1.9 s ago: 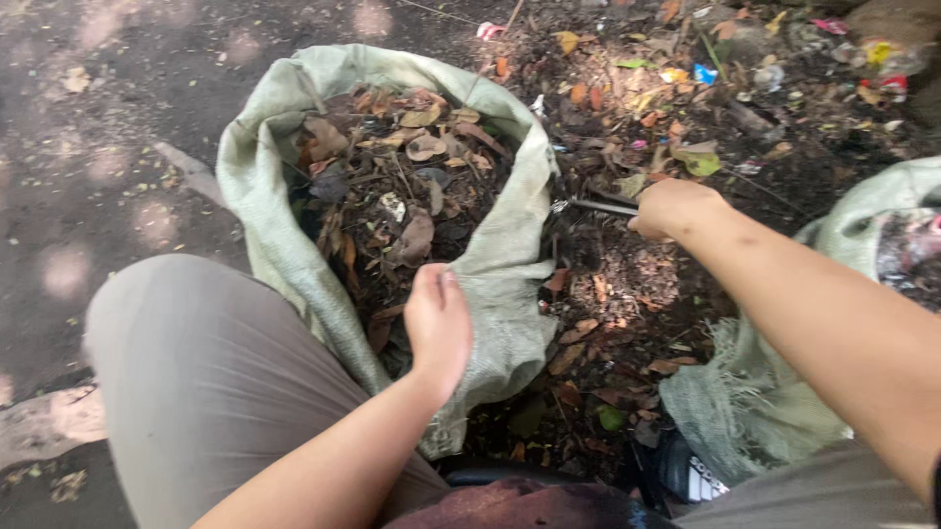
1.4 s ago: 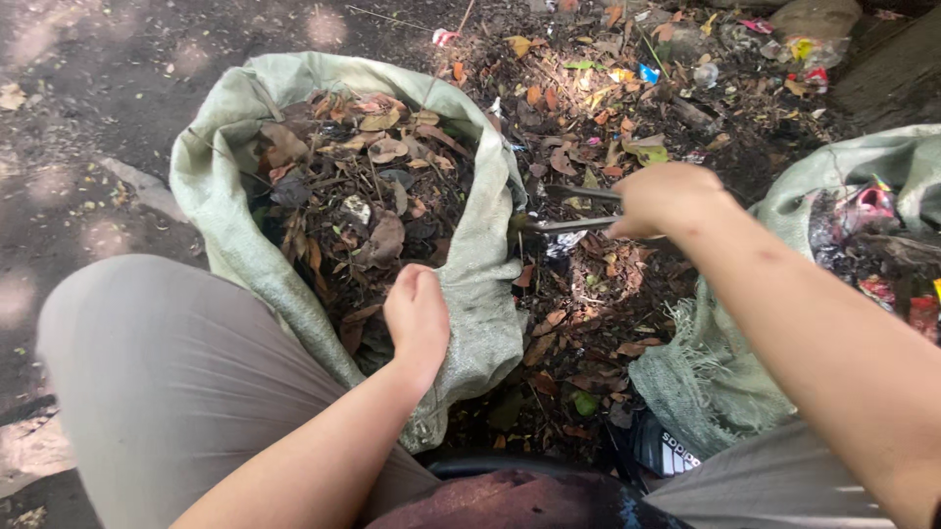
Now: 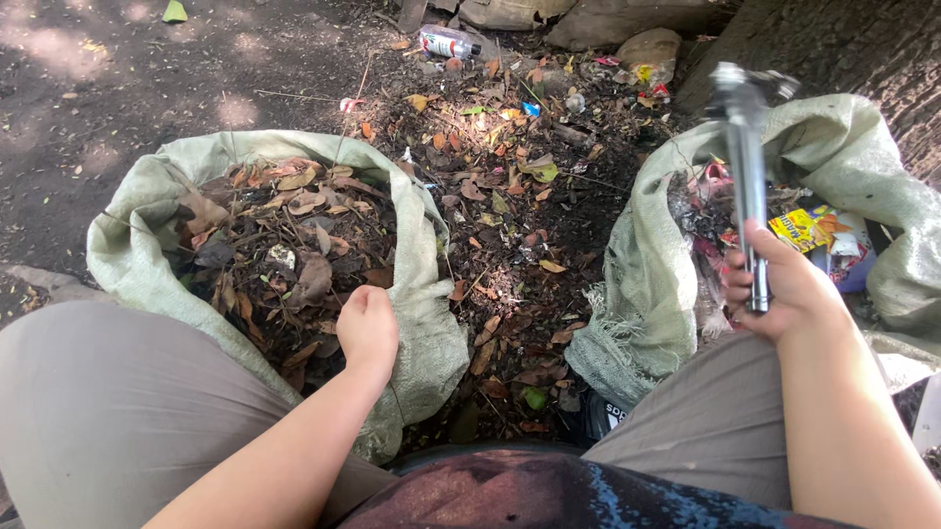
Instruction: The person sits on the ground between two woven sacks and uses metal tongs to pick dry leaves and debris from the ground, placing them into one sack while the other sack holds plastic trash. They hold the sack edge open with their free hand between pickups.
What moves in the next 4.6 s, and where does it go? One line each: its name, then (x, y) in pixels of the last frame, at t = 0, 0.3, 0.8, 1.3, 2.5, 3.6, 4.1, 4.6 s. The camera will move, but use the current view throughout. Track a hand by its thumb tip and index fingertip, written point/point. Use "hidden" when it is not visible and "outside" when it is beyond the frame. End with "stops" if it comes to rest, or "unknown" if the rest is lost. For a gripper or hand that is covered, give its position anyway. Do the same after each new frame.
metal tongs: (748, 184) (733, 198) (534, 281) (550, 272) (439, 262) (552, 261) (380, 219) (538, 307)
crumpled silver foil wrapper: (765, 85) (758, 122) (749, 173) stops
bunch of debris with a narrow yellow leaf: (551, 266) (551, 266) (551, 266) (529, 238) (330, 303) stops
clump of brown dry leaves: hidden hidden hidden hidden hidden (514, 221) (324, 187) (309, 240)
left hand: (376, 291)/(388, 300) (375, 292)/(386, 301) (372, 290)/(384, 299) (374, 291)/(386, 300) (446, 336)/(450, 321) (463, 351)/(457, 315) stops
right hand: (752, 225)/(744, 243) (742, 213)/(709, 230) (549, 315)/(592, 280) (550, 290)/(553, 299) (464, 290)/(480, 269) (554, 280)/(558, 290) (418, 264)/(431, 242) (543, 346)/(582, 318)

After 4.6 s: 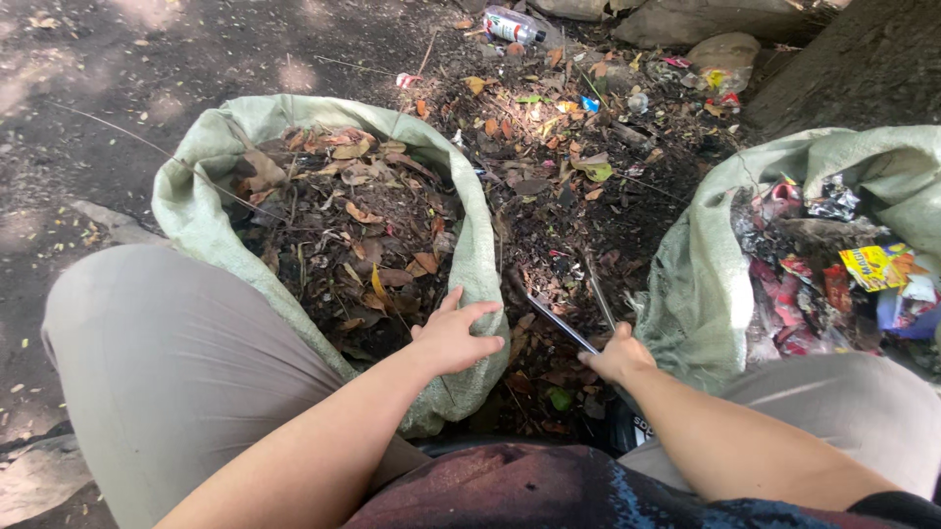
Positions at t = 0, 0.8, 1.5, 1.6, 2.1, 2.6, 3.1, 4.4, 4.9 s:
metal tongs: (578, 312) (566, 229) (625, 309) (622, 307) (613, 306) (607, 305) (758, 229) (621, 255) (738, 221)
clump of dark leaf litter and soil: (553, 273) (537, 171) hidden hidden hidden hidden hidden hidden hidden
small red and white wrapper: hidden (588, 239) (588, 239) (588, 239) (588, 239) (588, 239) (588, 239) (615, 194) hidden
silver, blue and orange wrapper: hidden hidden (598, 255) (598, 255) (598, 257) (593, 259) (824, 153) (785, 188) (785, 188)
right hand: (579, 353)/(623, 330) (562, 264)/(563, 268) (610, 333)/(623, 355) (609, 337)/(624, 356) (599, 335)/(617, 346) (594, 334)/(603, 353) (697, 254)/(706, 265) (616, 290)/(630, 281) (707, 246)/(703, 251)

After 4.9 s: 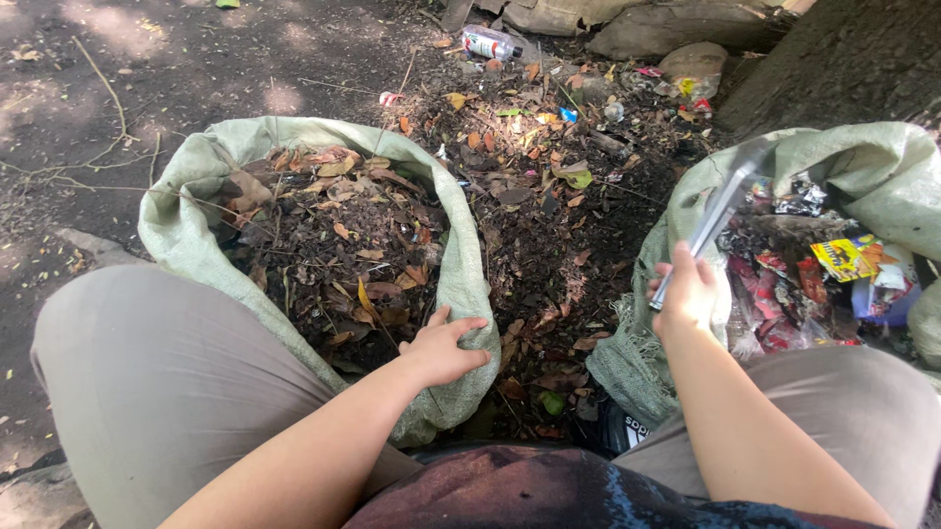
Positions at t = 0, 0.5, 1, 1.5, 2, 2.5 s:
metal tongs: (712, 220) (579, 218) (564, 232) (524, 230) (553, 286) (573, 230)
bunch of brown and olive leaves: hidden hidden (519, 185) (519, 185) (532, 218) (544, 157)
right hand: (684, 246)/(681, 251) (588, 230)/(568, 244) (563, 267)/(594, 280) (530, 256)/(556, 261) (563, 308)/(557, 311) (588, 261)/(584, 263)

